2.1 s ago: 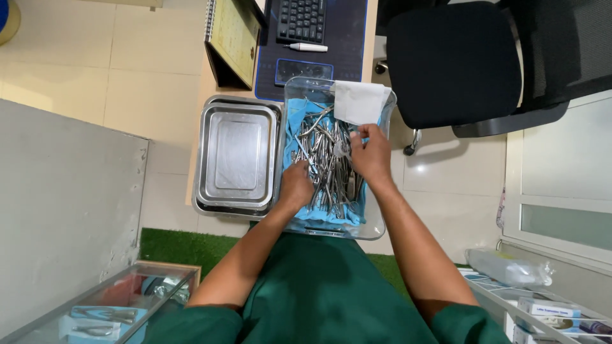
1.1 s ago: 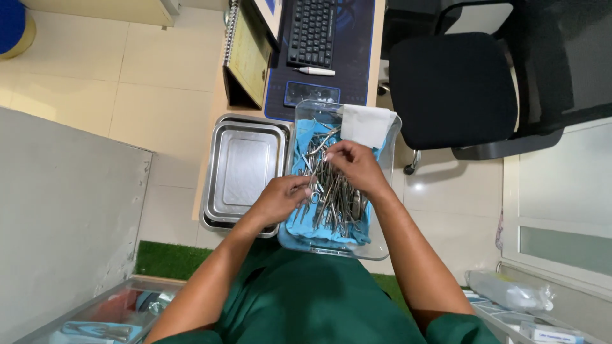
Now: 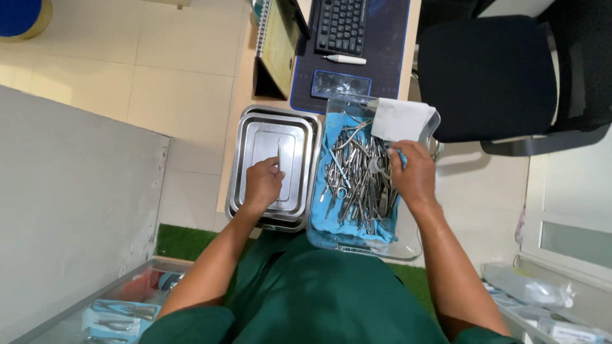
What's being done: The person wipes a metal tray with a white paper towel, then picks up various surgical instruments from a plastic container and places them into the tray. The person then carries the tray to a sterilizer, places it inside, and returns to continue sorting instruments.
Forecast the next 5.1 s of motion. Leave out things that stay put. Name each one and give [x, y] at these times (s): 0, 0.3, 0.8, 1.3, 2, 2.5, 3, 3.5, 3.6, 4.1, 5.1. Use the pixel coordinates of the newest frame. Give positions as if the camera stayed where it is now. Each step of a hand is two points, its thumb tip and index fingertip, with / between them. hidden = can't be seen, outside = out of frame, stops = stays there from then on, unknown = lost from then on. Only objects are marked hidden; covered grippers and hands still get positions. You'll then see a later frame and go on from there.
thin steel dental probe: [278, 159] [279, 164] [277, 181] stops
round-headed dental mirror: hidden hidden hidden [335, 196] [336, 202] [335, 198] [264, 167] [265, 166] [266, 167] [276, 171] [276, 171]
left hand: [283, 172]/[280, 158] [279, 178]/[276, 164] [318, 176]/[318, 167] [331, 204]/[333, 198] [338, 209]/[343, 209] [329, 206]/[334, 205] [268, 178]/[264, 172] [267, 178]/[262, 180] [265, 178]/[259, 180] [315, 185]/[307, 191] [340, 201]/[344, 194]
right hand: [392, 150]/[393, 146] [359, 171]/[359, 170] [325, 200]/[332, 202] [334, 191]/[336, 199] [332, 183]/[335, 195] [342, 169]/[342, 171] [357, 169]/[355, 168] [359, 172]/[356, 172] [359, 172]/[358, 171] [338, 178]/[341, 175] [366, 167]/[361, 167]

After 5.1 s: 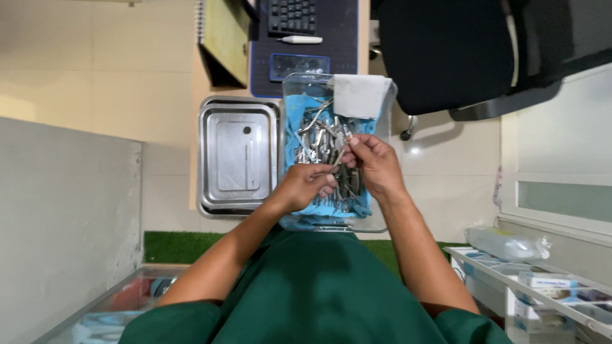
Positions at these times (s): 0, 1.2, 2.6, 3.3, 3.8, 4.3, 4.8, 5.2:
left hand: [331, 176]/[336, 169] [251, 136]/[252, 133] [315, 182]/[309, 174] [332, 180]/[327, 168] [334, 177]/[329, 163] [287, 171]/[281, 160] [223, 170]/[216, 163] [223, 165]/[217, 153]
right hand: [356, 139]/[350, 139] [353, 129]/[349, 131] [341, 177]/[345, 170] [355, 171]/[365, 163] [360, 161]/[368, 151] [323, 167]/[320, 157] [319, 166]/[320, 162] [320, 169]/[320, 165]

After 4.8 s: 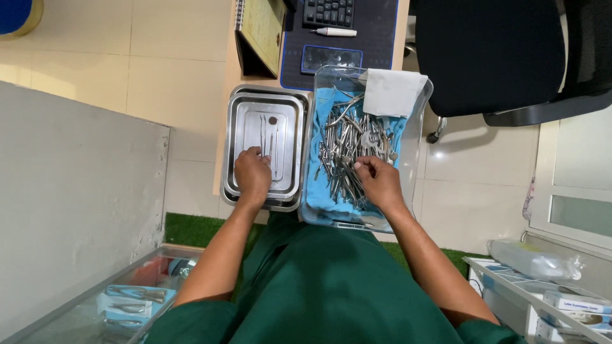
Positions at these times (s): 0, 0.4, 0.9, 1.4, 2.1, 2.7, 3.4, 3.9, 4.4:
steel dental tweezers: [262, 138] [258, 135] [247, 126] [243, 139] stops
translucent plastic cheek retractor: [370, 141] [370, 141] [370, 141] [370, 141] [370, 141] [370, 141] [370, 141] [370, 141] [357, 153]
left hand: [265, 157]/[259, 150] [266, 152]/[262, 141] [264, 146]/[263, 136] [268, 139]/[269, 130] [283, 161]/[287, 147] [283, 170]/[283, 149] [331, 202]/[331, 198] [330, 203]/[322, 202] [328, 203]/[323, 203]
right hand: [357, 165]/[358, 161] [358, 168]/[358, 164] [357, 167]/[358, 163] [328, 157]/[329, 152] [289, 170]/[282, 160] [288, 172]/[282, 165] [334, 187]/[345, 169] [331, 188]/[346, 171] [349, 172]/[361, 160]

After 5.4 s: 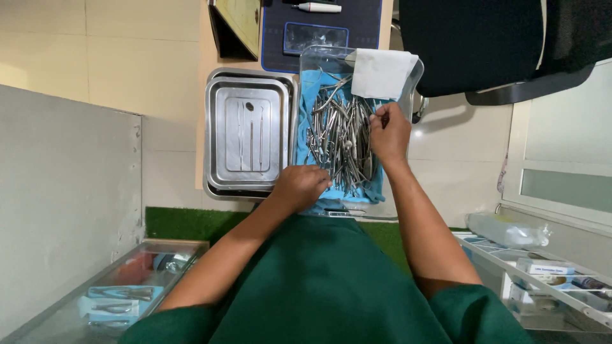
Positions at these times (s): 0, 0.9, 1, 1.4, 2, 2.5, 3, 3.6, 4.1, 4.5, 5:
white paper towel: [382, 74] [386, 66] [384, 65] [378, 75] [378, 75] [378, 75] [378, 75] [378, 75] [378, 75] [378, 75] [370, 75]
translucent plastic cheek retractor: hidden [360, 138] [360, 138] [353, 135] [360, 136] [377, 141] stops
right hand: [371, 116]/[378, 115] [384, 92]/[375, 69] [382, 94]/[372, 71] [353, 133]/[357, 123] [349, 139]/[341, 124] [355, 130]/[359, 121] [349, 142]/[356, 133] [348, 135]/[352, 140] [355, 132]/[353, 118] [365, 105]/[363, 93] [373, 80]/[377, 46]

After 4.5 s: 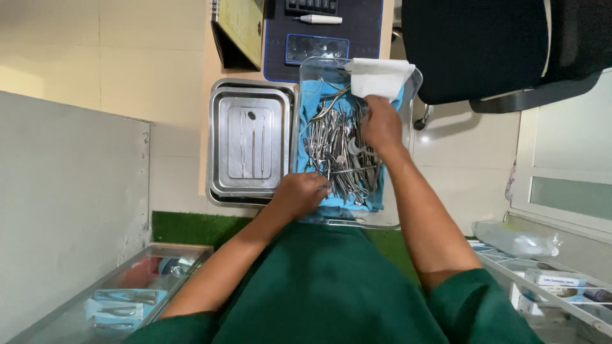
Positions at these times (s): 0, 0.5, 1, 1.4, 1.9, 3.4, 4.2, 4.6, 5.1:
long steel dental instrument: hidden hidden hidden hidden hidden hidden hidden [370, 127] [343, 139]
left hand: [328, 192]/[326, 187] [328, 197]/[326, 191] [325, 196]/[322, 191] [323, 196]/[321, 191] [323, 202]/[320, 197] [323, 205]/[320, 200] [326, 203]/[324, 198] [326, 202]/[324, 196] [316, 163]/[318, 152]
right hand: [370, 111]/[368, 98] [376, 85]/[381, 52] [370, 96]/[363, 89] [356, 126]/[352, 113] [350, 134]/[346, 129] [354, 132]/[355, 124] [345, 116]/[347, 115] [369, 94]/[367, 95] [383, 98]/[380, 100]

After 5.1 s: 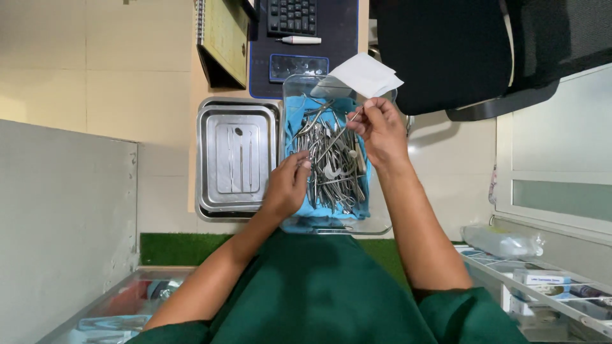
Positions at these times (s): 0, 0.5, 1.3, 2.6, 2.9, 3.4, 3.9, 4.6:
long steel dental instrument: [334, 141] [328, 152] [305, 160] [294, 157] hidden hidden hidden hidden
translucent plastic cheek retractor: [333, 172] [333, 172] [333, 172] [333, 172] [333, 172] [345, 167] hidden hidden
left hand: [308, 164]/[309, 155] [316, 174]/[319, 166] [307, 173]/[308, 166] [298, 171]/[294, 164] [315, 175]/[308, 168] [309, 181]/[303, 176] [302, 178]/[294, 171] [297, 182]/[298, 174]
right hand: [370, 102]/[368, 104] [355, 117]/[347, 114] [386, 89]/[381, 72] [369, 118]/[373, 104] [331, 182]/[346, 165] [316, 200]/[344, 167] [323, 193]/[346, 168] [344, 171]/[340, 161]

